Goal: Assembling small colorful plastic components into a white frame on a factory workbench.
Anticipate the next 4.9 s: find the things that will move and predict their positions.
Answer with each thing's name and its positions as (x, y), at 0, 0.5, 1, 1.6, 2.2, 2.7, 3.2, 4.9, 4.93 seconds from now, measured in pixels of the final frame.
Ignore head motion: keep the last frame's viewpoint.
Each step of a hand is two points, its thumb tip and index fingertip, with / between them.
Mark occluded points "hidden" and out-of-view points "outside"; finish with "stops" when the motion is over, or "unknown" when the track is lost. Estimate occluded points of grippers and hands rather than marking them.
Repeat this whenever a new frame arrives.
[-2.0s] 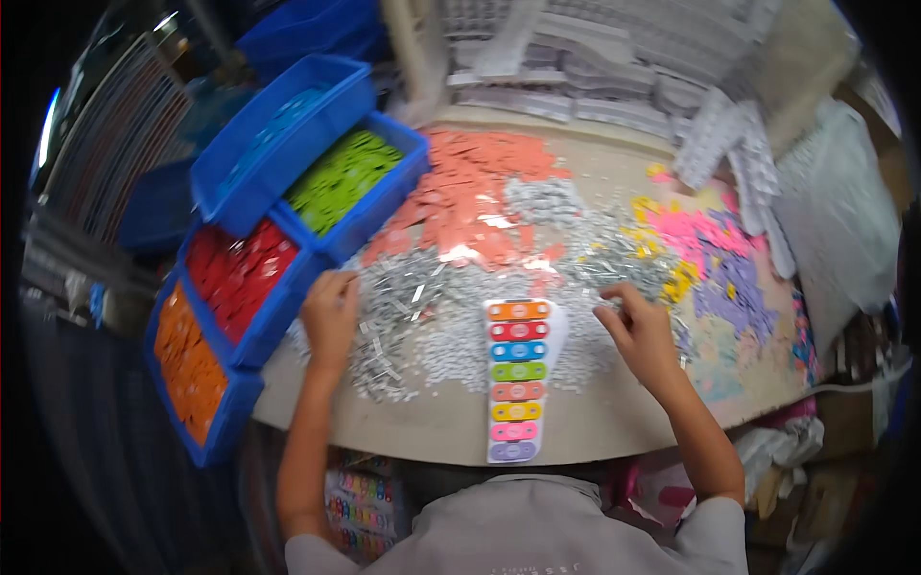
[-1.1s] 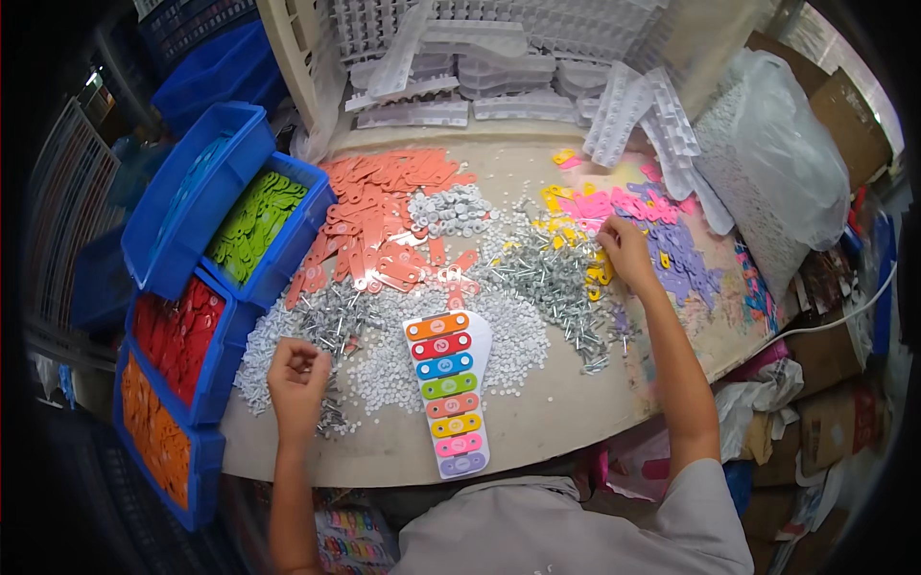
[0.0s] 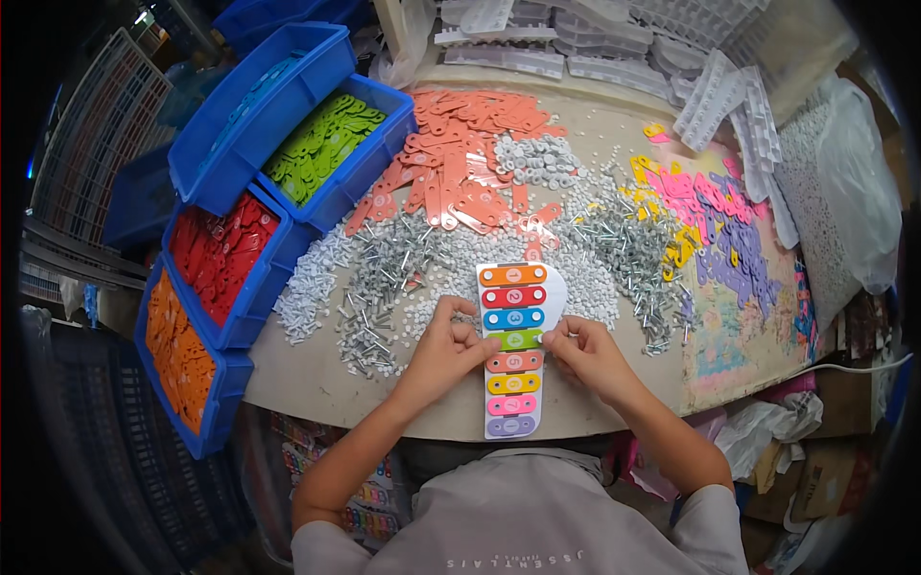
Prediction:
left hand: (492, 338)/(483, 323) (505, 340)/(491, 323) (508, 336)/(492, 321) (319, 287)/(314, 282) (378, 314)/(373, 307) (484, 368)/(490, 362) (497, 364)/(494, 364) (337, 320)/(337, 314) (339, 318)/(338, 313)
right hand: (544, 337)/(551, 348) (535, 337)/(543, 344) (538, 333)/(539, 337) (597, 307)/(601, 310) (678, 233)/(681, 230) (604, 322)/(602, 316) (541, 362)/(545, 363) (681, 236)/(684, 233) (689, 230)/(692, 226)

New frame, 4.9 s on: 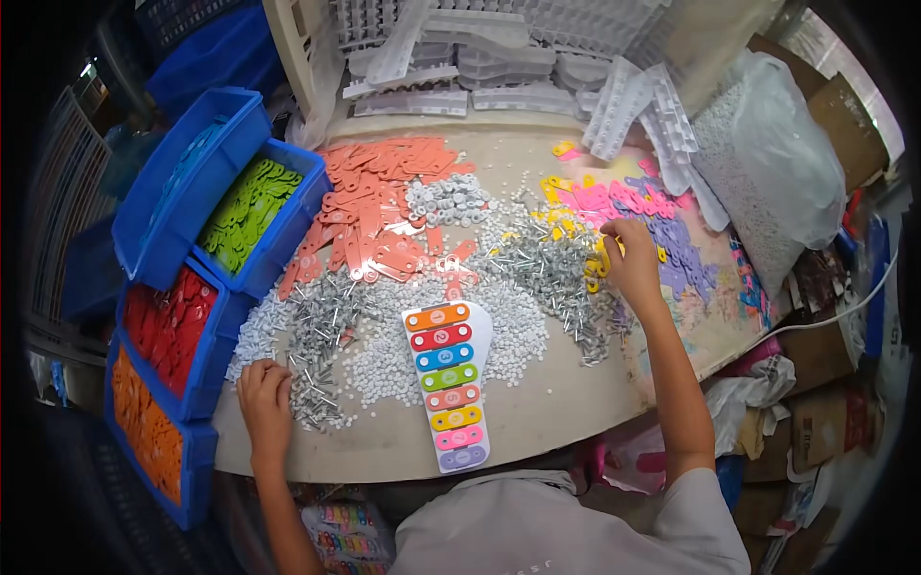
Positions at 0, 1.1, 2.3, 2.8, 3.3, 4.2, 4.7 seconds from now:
left hand: (285, 381)/(283, 376) (434, 431)/(439, 423) (459, 421)/(435, 373) (459, 419)/(433, 364) (272, 351)/(265, 351) (327, 386)/(320, 371) (434, 432)/(440, 428)
right hand: (607, 237)/(609, 232) (523, 368)/(521, 364) (483, 415)/(491, 408) (484, 410)/(487, 400) (515, 372)/(518, 374) (590, 237)/(589, 230) (584, 279)/(587, 275)

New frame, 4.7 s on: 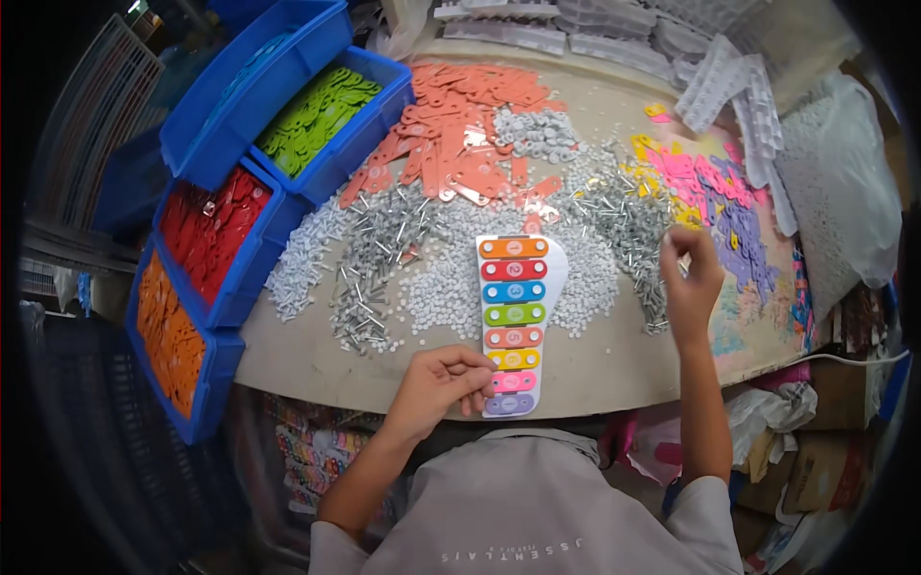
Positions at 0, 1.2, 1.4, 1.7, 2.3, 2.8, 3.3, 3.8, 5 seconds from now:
left hand: (484, 373)/(491, 369) (510, 384)/(503, 347) (515, 384)/(507, 349) (507, 380)/(501, 345) (317, 268)/(315, 263) (432, 364)/(429, 353) (451, 380)/(452, 371) (461, 395)/(466, 386) (497, 404)/(480, 370)
right hand: (666, 246)/(670, 243) (530, 389)/(527, 385) (529, 388)/(526, 385) (538, 378)/(537, 381) (684, 213)/(685, 206) (672, 198)/(677, 195) (651, 160)/(648, 158) (668, 193)/(671, 194) (541, 418)/(537, 414)

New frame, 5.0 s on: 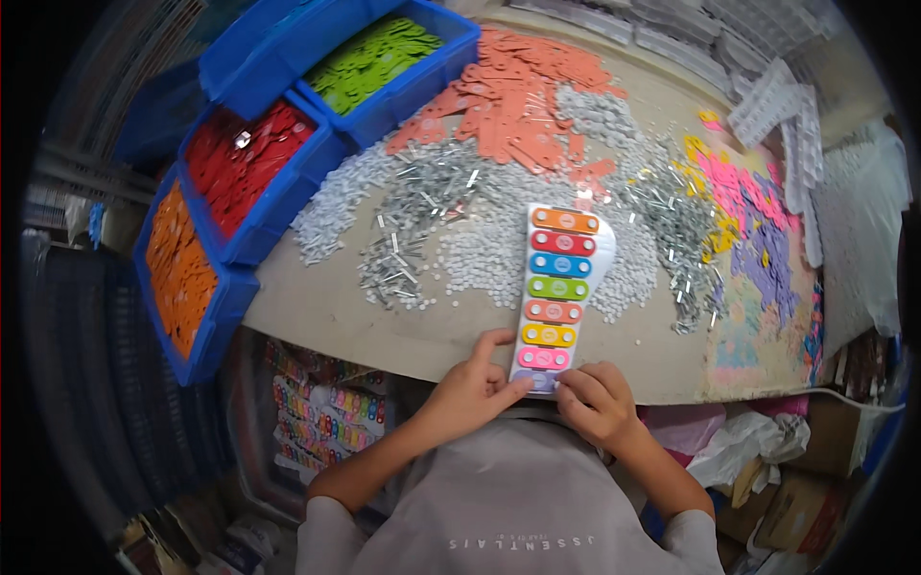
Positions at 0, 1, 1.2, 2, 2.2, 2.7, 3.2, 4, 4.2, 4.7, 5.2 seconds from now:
white toy xylophone with rainbow keys: (557, 296) (561, 284) (403, 392) (313, 344) hidden hidden hidden hidden hidden hidden hidden
bare white plastic xylophone frame: (760, 102) (760, 102) (760, 102) (760, 102) (760, 102) (760, 102) (777, 102) (554, 294) (566, 298) stops
left hand: (521, 379)/(507, 341) (532, 411)/(515, 357) (466, 426)/(414, 365) (342, 351)/(332, 330) (336, 339)/(332, 338) (474, 371)/(451, 385) (482, 358)/(461, 373) (520, 332)/(508, 312) (528, 331)/(515, 311) (409, 248)/(406, 242) (408, 251)/(404, 246)
right hand: (562, 400)/(562, 394) (550, 405)/(559, 389) (469, 435)/(462, 428) (554, 334)/(556, 334) (563, 335)/(564, 336) (709, 176)/(725, 166) (753, 121)/(755, 125) (625, 338)/(628, 330) (680, 335)/(684, 321) (694, 308)/(696, 302) (578, 226)/(583, 216)

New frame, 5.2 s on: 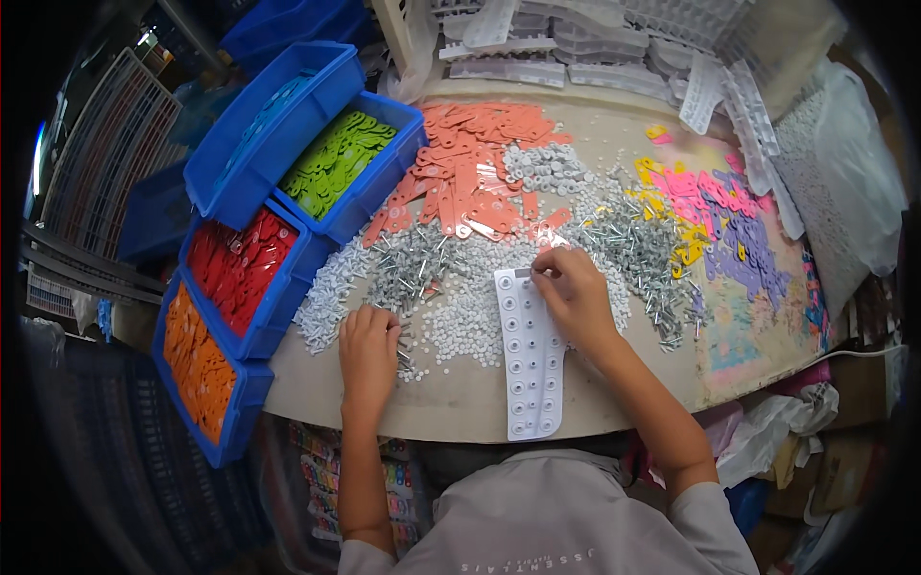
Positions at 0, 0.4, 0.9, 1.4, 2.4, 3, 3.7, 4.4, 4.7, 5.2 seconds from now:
left hand: (396, 331)/(392, 327) (396, 330)/(392, 326) (397, 321)/(393, 318) (521, 297)/(523, 287) (409, 303)/(408, 296) (405, 338)/(400, 332) (519, 322)/(517, 312) (472, 327)/(471, 319) (367, 315)/(367, 314) (389, 324)/(384, 321)
right hand: (540, 278)/(542, 268) (537, 295)/(539, 285) (681, 345)/(682, 337) (685, 341)/(685, 334) (543, 323)/(546, 315) (556, 336)/(550, 322) (674, 350)/(679, 341) (558, 363)/(558, 353) (545, 368)/(545, 361) (672, 338)/(677, 334)

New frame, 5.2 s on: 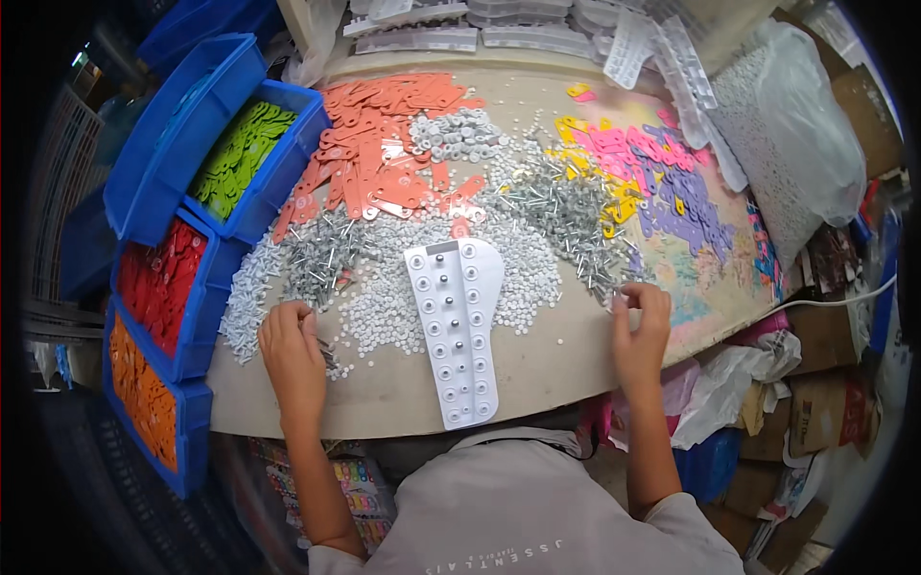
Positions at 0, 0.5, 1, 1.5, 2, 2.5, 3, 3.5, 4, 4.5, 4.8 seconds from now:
left hand: (313, 319)/(307, 317) (455, 362)/(449, 353) (471, 375)/(470, 367) (326, 359)/(327, 354) (337, 347)/(334, 339) (451, 388)/(450, 375) (477, 408)/(473, 400) (479, 421)/(475, 410) (436, 203)/(431, 193) (450, 160)/(449, 153) (445, 160)/(442, 155)
right hand: (615, 303)/(621, 299) (619, 307)/(626, 307) (610, 325)/(612, 319) (487, 390)/(481, 384) (515, 366)/(513, 362) (525, 360)/(519, 351) (509, 377)/(491, 361) (509, 374)/(490, 362) (516, 188)/(514, 181) (483, 161)/(480, 158) (484, 161)/(478, 157)

